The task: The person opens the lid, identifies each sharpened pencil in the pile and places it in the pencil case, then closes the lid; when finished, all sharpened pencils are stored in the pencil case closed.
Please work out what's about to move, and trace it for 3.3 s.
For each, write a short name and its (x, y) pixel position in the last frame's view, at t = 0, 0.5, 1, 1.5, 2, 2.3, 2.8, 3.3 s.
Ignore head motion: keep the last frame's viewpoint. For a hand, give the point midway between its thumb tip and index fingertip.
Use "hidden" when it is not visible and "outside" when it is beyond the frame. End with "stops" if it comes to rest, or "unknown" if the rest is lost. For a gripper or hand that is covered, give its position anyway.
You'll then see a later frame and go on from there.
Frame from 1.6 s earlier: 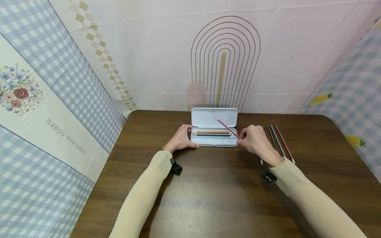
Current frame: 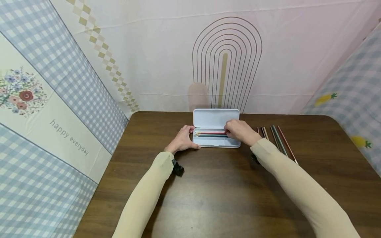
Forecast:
right hand: (231, 133) (228, 133) (227, 133) (227, 133) (229, 129) (235, 122) (239, 115) (239, 118)

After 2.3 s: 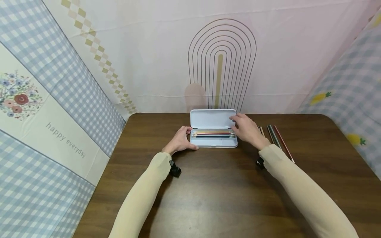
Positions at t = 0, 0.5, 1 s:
right hand: (232, 122) (235, 115) (236, 118)

